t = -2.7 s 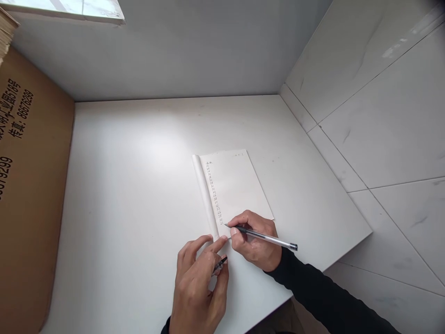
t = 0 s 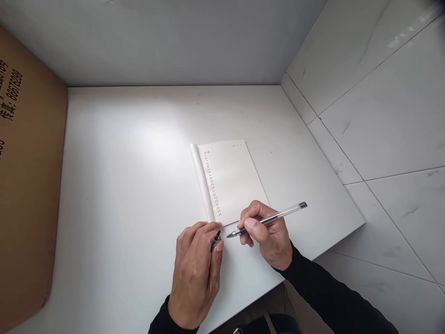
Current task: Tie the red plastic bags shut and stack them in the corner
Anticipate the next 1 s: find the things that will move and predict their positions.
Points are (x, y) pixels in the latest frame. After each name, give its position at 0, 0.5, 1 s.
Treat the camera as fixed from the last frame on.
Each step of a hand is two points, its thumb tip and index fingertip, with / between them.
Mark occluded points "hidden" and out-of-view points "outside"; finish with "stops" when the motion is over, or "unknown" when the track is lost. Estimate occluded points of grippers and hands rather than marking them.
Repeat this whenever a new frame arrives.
black and clear pen: (268, 220) (263, 230) (256, 235)
pen cap: (216, 238) (224, 246) (233, 252)
left hand: (215, 245)/(224, 233) (222, 248)/(229, 243) (227, 257)/(234, 258)
right hand: (243, 221)/(241, 229) (242, 232)/(244, 243) (245, 246)/(236, 261)

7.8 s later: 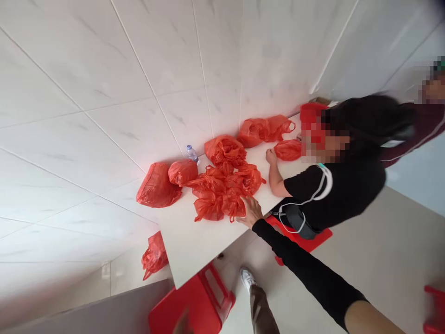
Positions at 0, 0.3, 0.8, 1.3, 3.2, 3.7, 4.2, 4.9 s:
bunch of red plastic bags: (225, 192) (225, 192) (215, 199) (210, 205) hidden hidden hidden hidden
right hand: (238, 219)/(243, 199) (241, 193)/(238, 183) (235, 193)/(227, 180) (224, 187)/(216, 178) unknown

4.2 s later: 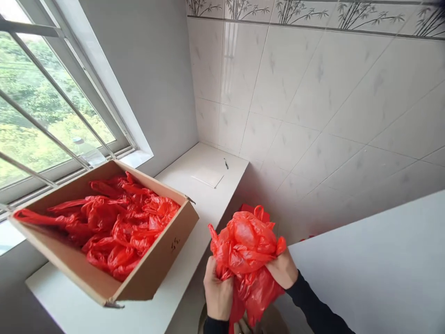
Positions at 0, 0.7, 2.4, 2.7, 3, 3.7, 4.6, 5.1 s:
cardboard box of red bags: (108, 232) (108, 232) (108, 232) (108, 232) (108, 232) (108, 232) (108, 232) (153, 236)
bunch of red plastic bags: (247, 255) (195, 172) (194, 163) stops
red plastic bag of candies: hidden hidden hidden hidden (198, 157) (202, 179) (202, 183) (209, 183)
left hand: (232, 268)/(232, 262) (189, 174)/(189, 175) (220, 192)/(214, 192) (211, 191)/(207, 190) (207, 192)/(201, 193) (195, 183)/(197, 179) (199, 182)/(197, 181) (181, 195)/(172, 190)
right hand: (257, 255)/(254, 245) (195, 160)/(193, 159) (241, 158)/(239, 163) (219, 163)/(217, 165) (202, 161)/(202, 158) (209, 180)/(203, 176) (209, 175)/(203, 176) (211, 178)/(208, 178)

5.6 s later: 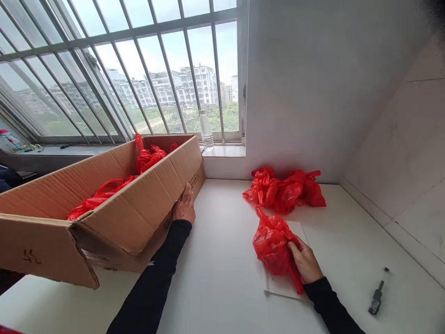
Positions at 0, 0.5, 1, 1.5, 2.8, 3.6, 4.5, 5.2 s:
white notebook: (286, 263) (286, 263) (304, 248) (314, 241) stops
cardboard box of red bags: (111, 209) (174, 193) stops
red plastic bag of candies: (275, 246) (286, 240) (247, 226) (266, 242) (260, 244) (259, 241) (246, 239) (247, 236)
left hand: (191, 206)/(195, 190) (231, 218)/(233, 216) (240, 223)/(241, 219) (256, 229)/(256, 224) (254, 230)/(253, 225) (244, 235)/(243, 224) (235, 231)/(224, 225) (226, 229)/(218, 217)
right hand: (285, 240)/(280, 235) (296, 231)/(293, 229) (276, 224)/(264, 221) (278, 228)/(274, 230) (277, 229)/(275, 218) (286, 231)/(283, 216) (258, 247)/(255, 250) (257, 239)/(256, 224)

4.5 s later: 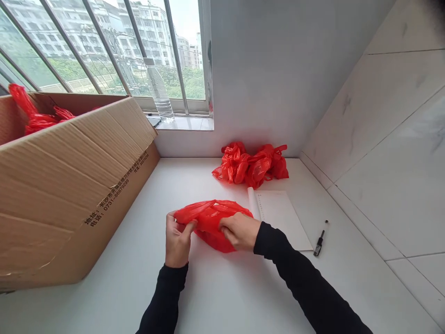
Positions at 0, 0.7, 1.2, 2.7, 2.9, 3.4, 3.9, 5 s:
red plastic bag of candies: (212, 224) (213, 220) (212, 224) (213, 226) (211, 224) (227, 210) (240, 208) (254, 209)
left hand: (199, 218)/(185, 213) (187, 217)/(177, 205) (183, 221)/(191, 218) (183, 227)/(184, 215) (186, 223)/(170, 201) (196, 167)/(200, 178) (230, 176)/(232, 183) (269, 217)/(269, 203)
right hand: (225, 229)/(222, 232) (224, 221)/(223, 206) (223, 229)/(208, 220) (234, 224)/(229, 221) (232, 216)/(220, 205) (268, 176)/(266, 175) (273, 173)/(265, 173) (257, 200)/(259, 192)

